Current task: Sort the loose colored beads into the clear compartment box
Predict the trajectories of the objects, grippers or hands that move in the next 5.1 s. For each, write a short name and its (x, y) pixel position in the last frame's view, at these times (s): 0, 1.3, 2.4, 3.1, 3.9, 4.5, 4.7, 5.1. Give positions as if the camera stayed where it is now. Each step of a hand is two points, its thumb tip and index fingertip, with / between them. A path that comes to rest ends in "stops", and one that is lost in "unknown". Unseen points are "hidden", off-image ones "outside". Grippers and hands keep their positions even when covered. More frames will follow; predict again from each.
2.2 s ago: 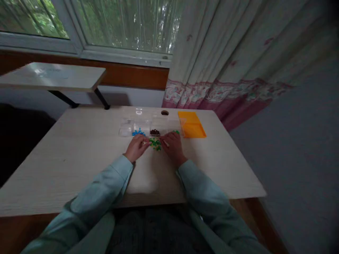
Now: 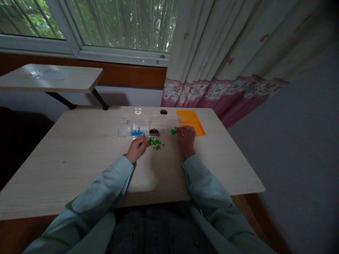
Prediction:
small green bead: hidden (150, 143) (151, 141) (150, 144) (176, 129) hidden hidden hidden
left hand: (149, 140)/(148, 147) (150, 145)/(149, 142) (150, 140)/(148, 140) (151, 141)/(149, 137) (149, 140)/(149, 137) (151, 146)/(152, 143) (150, 145)/(152, 144) (150, 146)/(150, 142)
right hand: (178, 129)/(176, 129) (176, 130)/(175, 129) (153, 145)/(150, 141) (152, 146)/(152, 145) (177, 130)/(176, 130) stops

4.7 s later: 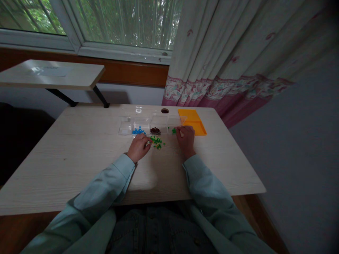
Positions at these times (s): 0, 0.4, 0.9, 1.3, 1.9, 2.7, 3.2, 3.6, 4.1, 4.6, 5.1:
small green bead: hidden hidden (148, 142) (149, 140) (152, 140) (153, 142) (173, 131) (176, 129) hidden hidden hidden
right hand: (177, 129)/(176, 129) (177, 129)/(175, 129) (176, 129)/(175, 129) (176, 130)/(174, 130) (155, 145)/(154, 140) (154, 146)/(154, 145) (174, 130)/(174, 130) (177, 128)/(177, 130) (175, 129)/(174, 130) stops

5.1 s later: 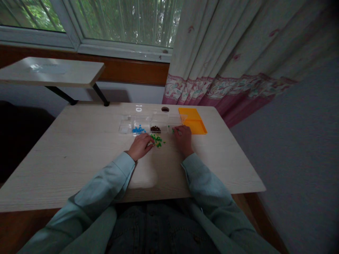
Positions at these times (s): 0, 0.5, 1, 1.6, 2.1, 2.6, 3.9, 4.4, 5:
small green bead: (153, 143) (152, 142) (151, 138) (152, 140) (157, 137) (178, 127) hidden hidden hidden
left hand: (153, 145)/(154, 143) (153, 143)/(153, 141) (151, 139)/(150, 141) (151, 139)/(150, 144) (151, 140)/(151, 143) (151, 139)/(151, 142) (152, 143)/(150, 141) (150, 138)/(149, 140) (150, 137)/(148, 141)
right hand: (175, 129)/(174, 130) (174, 128)/(174, 129) (163, 135)/(162, 135) (154, 142)/(153, 141) (159, 138)/(158, 138) (179, 128)/(177, 128) (178, 128)/(176, 128) (161, 138)/(159, 136) (151, 142)/(152, 141)

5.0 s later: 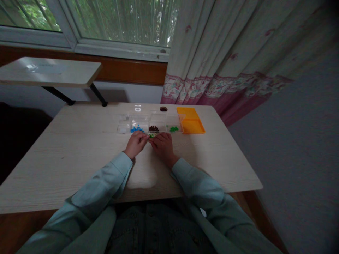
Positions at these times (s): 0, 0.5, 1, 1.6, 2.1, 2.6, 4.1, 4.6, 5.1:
small green bead: (149, 138) (149, 139) (170, 127) (176, 127) hidden hidden hidden hidden hidden
small green bead: hidden hidden hidden hidden (145, 139) (147, 139) (149, 137) (154, 137) (172, 128)
left hand: (149, 137)/(147, 140) (149, 137)/(148, 141) (147, 136)/(147, 139) (142, 133)/(143, 132) (146, 140)/(145, 137) (147, 140)/(146, 139) (148, 136)/(146, 142) (149, 137)/(150, 142) (146, 135)/(149, 137)
right hand: (150, 141)/(150, 141) (152, 141)/(151, 142) (172, 129)/(171, 129) (177, 128)/(175, 127) (176, 128)/(174, 128) (175, 129)/(174, 128) (151, 140)/(150, 138) (155, 138)/(154, 137) (174, 128)/(173, 129)

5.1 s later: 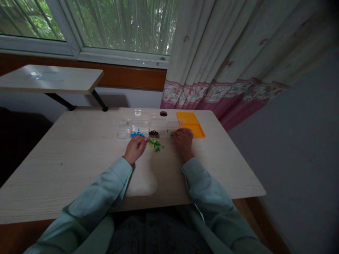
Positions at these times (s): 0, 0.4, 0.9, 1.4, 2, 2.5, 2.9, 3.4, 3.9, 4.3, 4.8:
small green bead: hidden hidden hidden hidden hidden (152, 144) (153, 145) (152, 141) (153, 142) (152, 143) (171, 133)
left hand: (146, 140)/(149, 142) (146, 140)/(149, 142) (147, 140)/(149, 142) (150, 146)/(151, 142) (153, 147)/(152, 143) (152, 146)/(152, 143) (153, 146)/(153, 144) (151, 142)/(151, 143) (152, 141)/(151, 143) (151, 141)/(151, 143) (149, 139)/(148, 142)
right hand: (174, 133)/(173, 133) (175, 133)/(174, 134) (176, 132)/(174, 132) (174, 132)/(172, 133) (173, 133)/(171, 133) (173, 133)/(171, 133) (173, 133)/(171, 133) (163, 140)/(161, 139) (154, 144)/(153, 142) (154, 144)/(154, 143) (171, 133)/(172, 134)

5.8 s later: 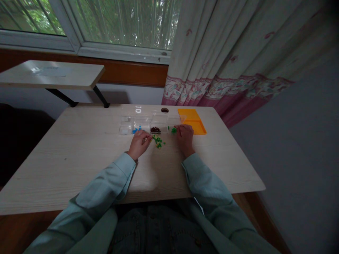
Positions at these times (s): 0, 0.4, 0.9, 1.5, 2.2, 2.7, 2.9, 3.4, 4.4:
small green bead: hidden (158, 145) (157, 145) (153, 138) (153, 139) (152, 139) (153, 139) (166, 130) (173, 129)
left hand: (151, 137)/(151, 139) (158, 148)/(158, 143) (158, 147)/(157, 144) (152, 137)/(149, 141) (152, 138)/(151, 141) (151, 137)/(151, 140) (151, 137)/(151, 140) (150, 136)/(150, 138) (155, 145)/(155, 140)
right hand: (177, 128)/(175, 127) (176, 128)/(174, 128) (176, 128)/(173, 128) (160, 139)/(158, 137) (154, 142)/(153, 140) (156, 141)/(152, 138) (156, 141)/(152, 139) (168, 132)/(165, 131) (175, 129)/(173, 129)

